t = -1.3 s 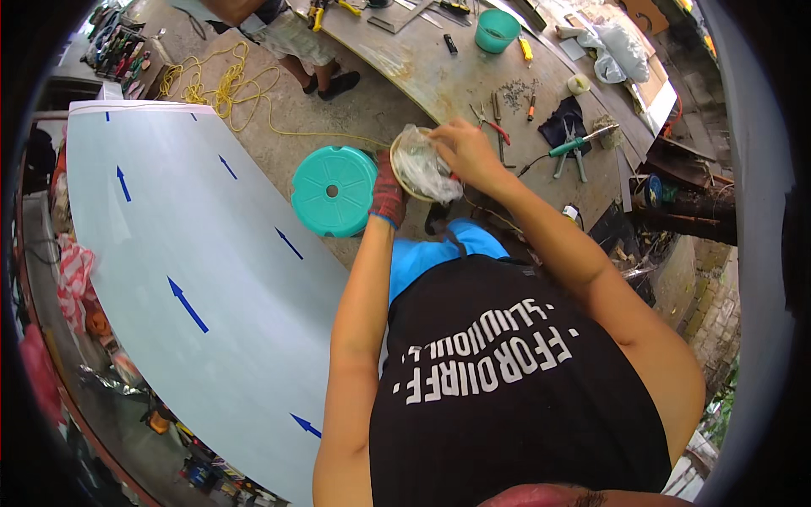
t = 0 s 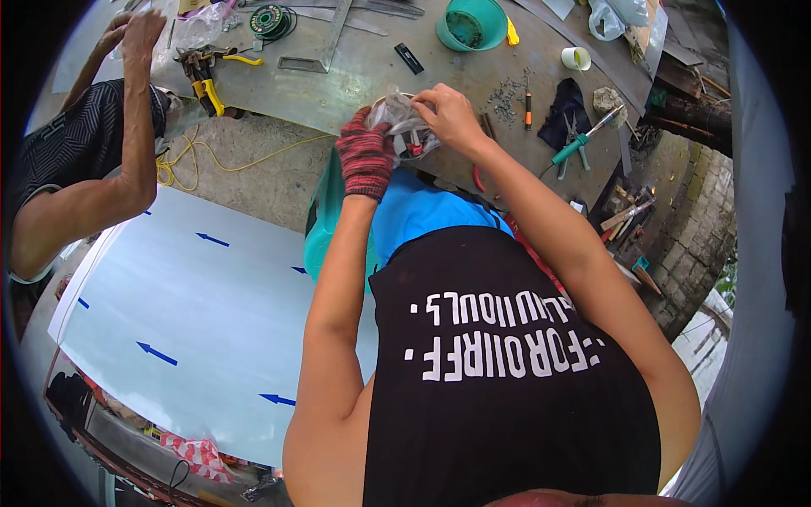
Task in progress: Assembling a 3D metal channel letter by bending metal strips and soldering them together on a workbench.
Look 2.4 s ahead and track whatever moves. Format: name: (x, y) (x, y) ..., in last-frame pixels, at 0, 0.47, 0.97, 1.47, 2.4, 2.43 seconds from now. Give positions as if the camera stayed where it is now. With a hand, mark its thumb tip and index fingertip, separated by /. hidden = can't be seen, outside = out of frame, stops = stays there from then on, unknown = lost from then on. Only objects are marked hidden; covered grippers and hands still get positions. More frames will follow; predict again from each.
clear plastic bag of metal fasteners: (400, 117) (397, 117) (387, 94) (347, 18) outside outside
left hand: (390, 140)/(385, 124) (392, 145)/(380, 132) (401, 147)/(377, 129) (386, 90)/(387, 60) outside outside
right hand: (418, 106)/(418, 103) (405, 104)/(404, 99) (400, 65)/(397, 66) outside outside outside

